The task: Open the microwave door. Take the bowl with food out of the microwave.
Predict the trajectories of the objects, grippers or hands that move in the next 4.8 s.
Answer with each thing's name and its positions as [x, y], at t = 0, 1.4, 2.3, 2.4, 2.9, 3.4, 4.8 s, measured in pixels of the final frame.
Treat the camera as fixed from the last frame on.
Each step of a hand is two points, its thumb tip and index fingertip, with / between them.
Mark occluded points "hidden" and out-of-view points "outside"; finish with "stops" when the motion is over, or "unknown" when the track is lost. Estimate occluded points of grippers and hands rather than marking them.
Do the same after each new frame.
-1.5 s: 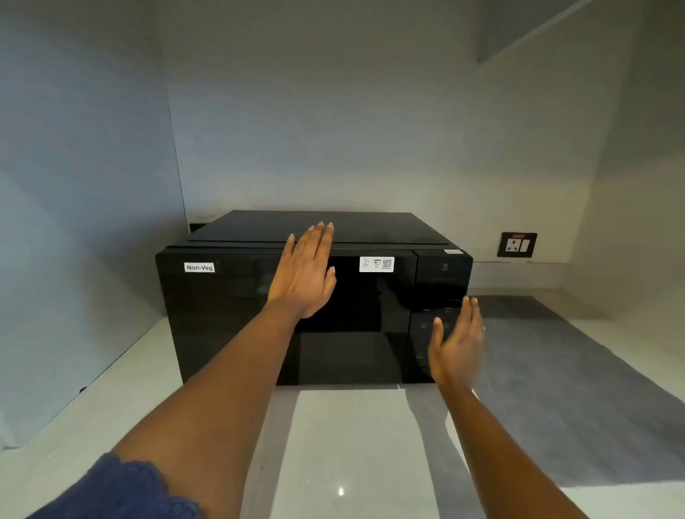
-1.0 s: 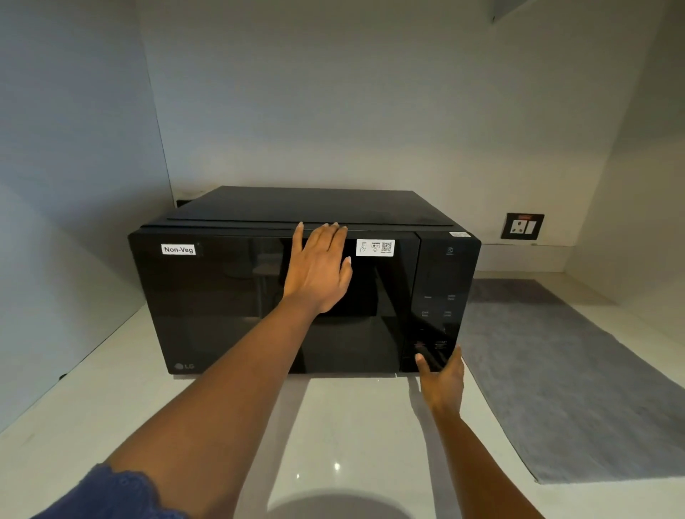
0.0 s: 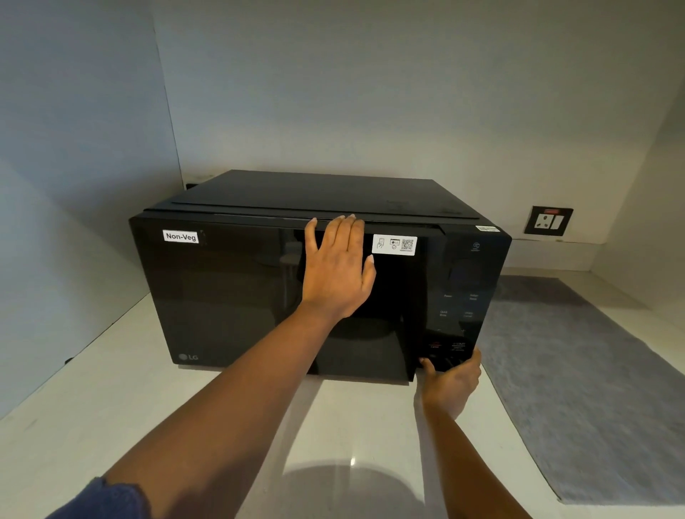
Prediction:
black microwave door: [287, 304] [291, 318] [245, 395] [210, 415] [66, 465] [50, 436] [81, 356]
left hand: [372, 254]/[355, 220] [346, 251]/[340, 241] [242, 265]/[216, 257] [224, 268]/[194, 263] [123, 289]/[118, 251] [127, 242]/[106, 261] [259, 277]/[263, 270]
right hand: [420, 354]/[469, 345] [399, 242]/[388, 231] [272, 331]/[240, 314] [238, 342]/[206, 325] [17, 411]/outside outside [334, 278]/[330, 273]

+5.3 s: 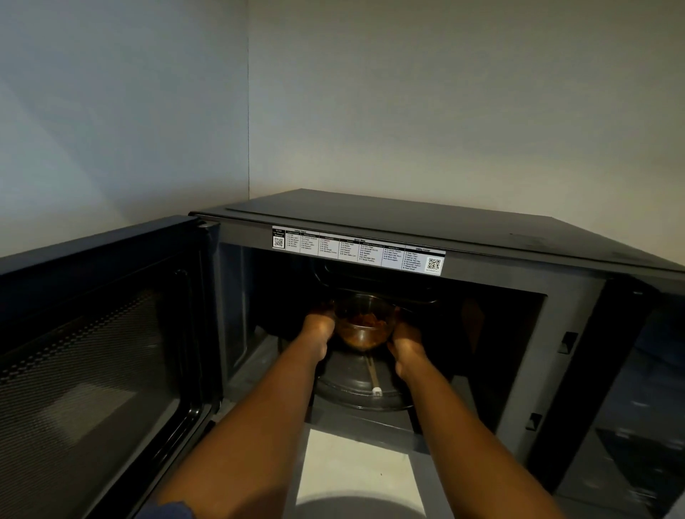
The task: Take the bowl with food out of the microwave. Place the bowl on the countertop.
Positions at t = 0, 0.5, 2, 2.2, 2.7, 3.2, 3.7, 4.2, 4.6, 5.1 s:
glass bowl of orange food: [364, 323] [363, 330] outside outside outside outside outside outside stops
left hand: [337, 306]/[341, 305] [330, 319]/[340, 310] outside outside outside outside outside outside outside [312, 236]/[308, 197]
right hand: [392, 312]/[383, 314] [394, 320]/[386, 323] outside outside outside outside outside outside outside [522, 345]/[501, 295]

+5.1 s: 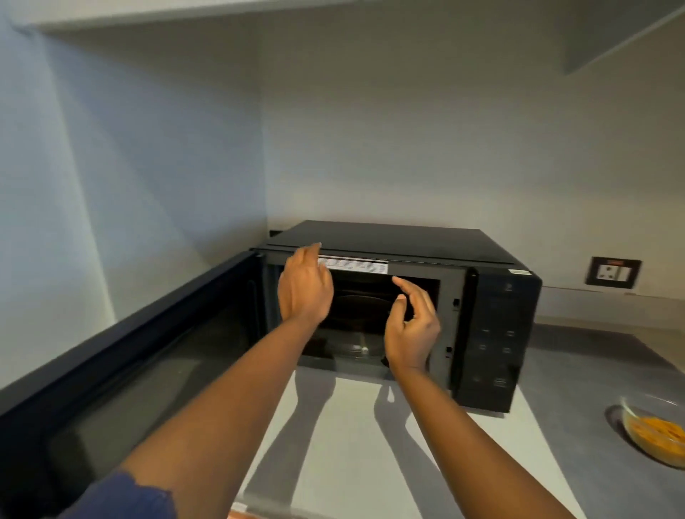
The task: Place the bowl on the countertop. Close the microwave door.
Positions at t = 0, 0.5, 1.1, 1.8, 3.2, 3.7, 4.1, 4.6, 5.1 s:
black microwave door: [150, 396] [150, 396] [135, 417] [225, 415] [345, 333] [349, 326] [352, 321] stops
left hand: [319, 260]/[316, 242] [196, 264]/[201, 267] [188, 278]/[202, 278] [271, 283]/[255, 277] [365, 277]/[318, 280] [365, 281]/[324, 260] [390, 289]/[374, 248] [391, 285]/[373, 254] [391, 284]/[374, 248]
right hand: [402, 297]/[394, 279] [205, 309]/[182, 296] [152, 328]/[130, 323] [260, 318]/[249, 318] [433, 296]/[426, 265] [433, 292]/[439, 252] [433, 291]/[443, 257] [435, 283]/[444, 258] [432, 284]/[443, 260]

